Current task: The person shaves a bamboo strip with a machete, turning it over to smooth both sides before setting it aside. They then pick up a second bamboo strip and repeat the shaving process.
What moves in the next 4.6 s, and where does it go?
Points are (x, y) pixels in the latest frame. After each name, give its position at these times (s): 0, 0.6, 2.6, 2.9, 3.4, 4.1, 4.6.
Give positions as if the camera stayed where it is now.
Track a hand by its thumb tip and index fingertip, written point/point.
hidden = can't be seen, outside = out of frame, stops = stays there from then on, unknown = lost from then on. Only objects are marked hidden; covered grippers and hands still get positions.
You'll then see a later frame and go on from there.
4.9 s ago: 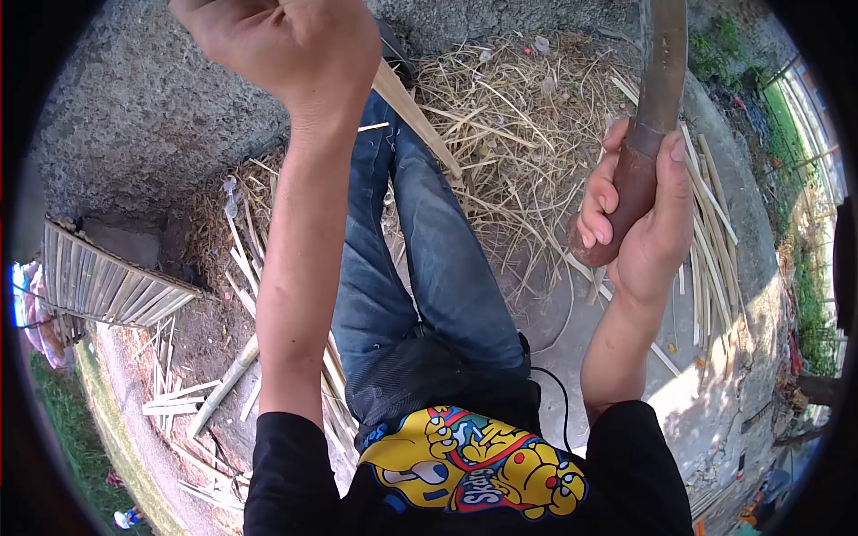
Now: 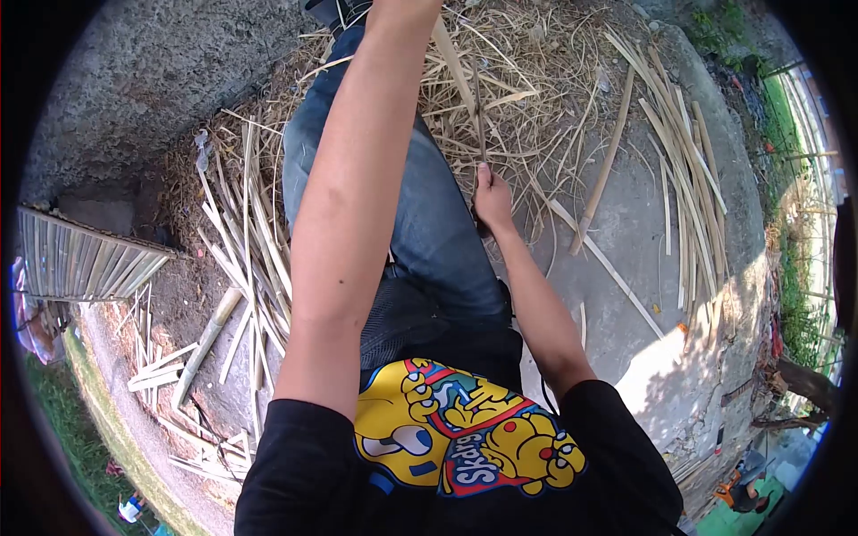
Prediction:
machete with brown wooden handle: (480, 127) (595, 53) hidden (515, 211) (536, 150) (599, 140) (540, 152)
tan bamboo strip: (446, 47) (455, 45) hidden (476, 79) (468, 63) (498, 100) (478, 98)
right hand: (486, 149)/(485, 163) (559, 120)/(522, 129) unknown

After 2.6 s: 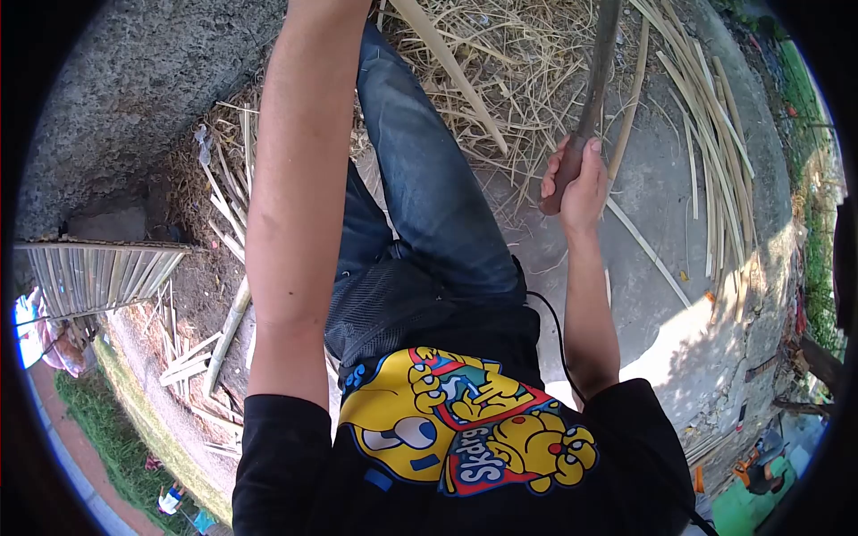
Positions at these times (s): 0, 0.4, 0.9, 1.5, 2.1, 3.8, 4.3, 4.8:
machete with brown wooden handle: hidden (530, 174) (541, 109) (613, 94) (548, 110) (523, 169) (442, 90) (458, 92)
tan bamboo strip: hidden (433, 31) (414, 13) (459, 52) (438, 54) (445, 61) (386, 51) hidden

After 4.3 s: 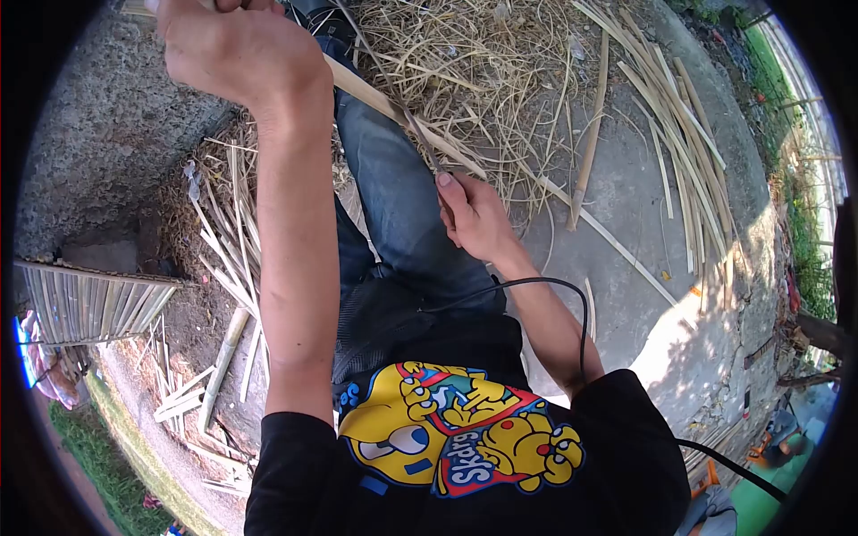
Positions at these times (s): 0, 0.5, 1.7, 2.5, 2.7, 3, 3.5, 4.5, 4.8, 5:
machete with brown wooden handle: (409, 118) (424, 118) (430, 125) (400, 136) (373, 93) outside (518, 66) (552, 184) (522, 220) (522, 220)
tan bamboo strip: (355, 86) hidden (358, 105) (303, 199) (147, 56) (359, 88) (391, 78) (300, 123) (108, 214) (122, 353)
right hand: (438, 176)/(446, 207) (444, 171)/(444, 210) (460, 182)/(455, 218) (410, 183)/(418, 213) (398, 162)/(405, 210) (658, 72)/(501, 134) (540, 143)/(499, 196) (534, 240)/(548, 237) (575, 248)/(593, 241) (597, 235)/(611, 228)

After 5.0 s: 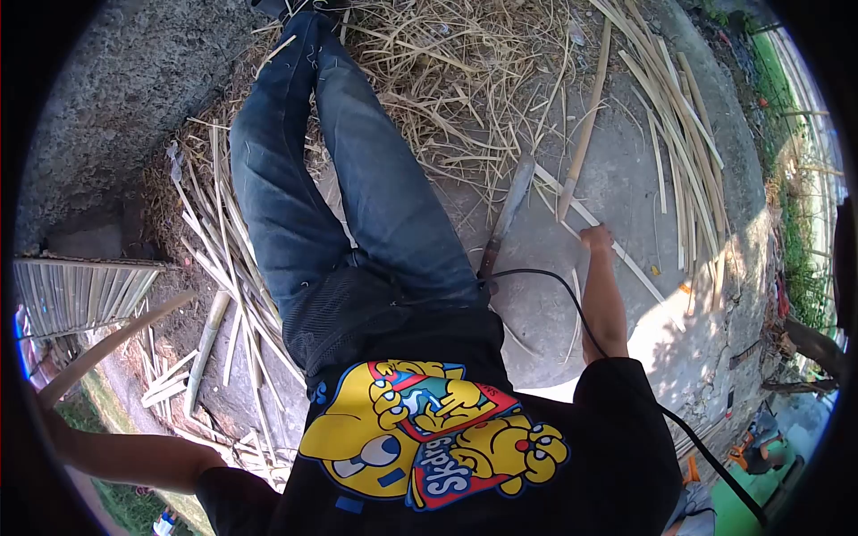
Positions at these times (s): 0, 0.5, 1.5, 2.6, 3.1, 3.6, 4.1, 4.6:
machete with brown wooden handle: (508, 214) (508, 214) (508, 214) (508, 214) (508, 214) (407, 177) (244, 136) (247, 236)
tan bamboo strip: (101, 348) (225, 240) hidden hidden hidden hidden hidden hidden
pale bamboo strip: (599, 229) (572, 229) hidden (144, 60) (171, 122) (159, 191) (221, 195) (224, 204)
right hand: (587, 226)/(602, 219) (580, 240)/(589, 233) unknown

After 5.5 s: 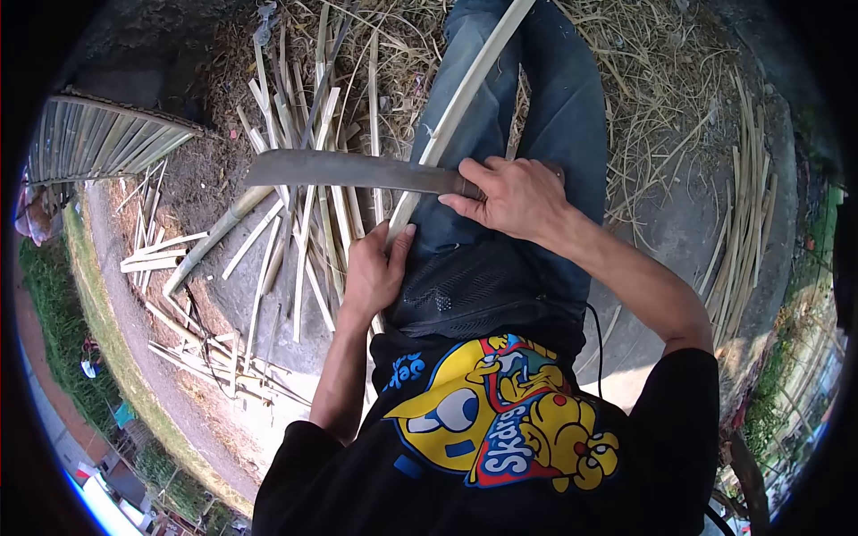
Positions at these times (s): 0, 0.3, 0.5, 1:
machete with brown wooden handle: (382, 173) (381, 147) (381, 124) (386, 116)
pale bamboo strip: (449, 123) (428, 118) (422, 125) (433, 124)
left hand: (410, 225)/(393, 243) (392, 222)/(371, 245) (384, 236)/(366, 263) (392, 232)/(372, 258)
right hand: (448, 203)/(476, 175) (448, 180)/(480, 154) (456, 152)/(486, 123) (463, 149)/(496, 130)

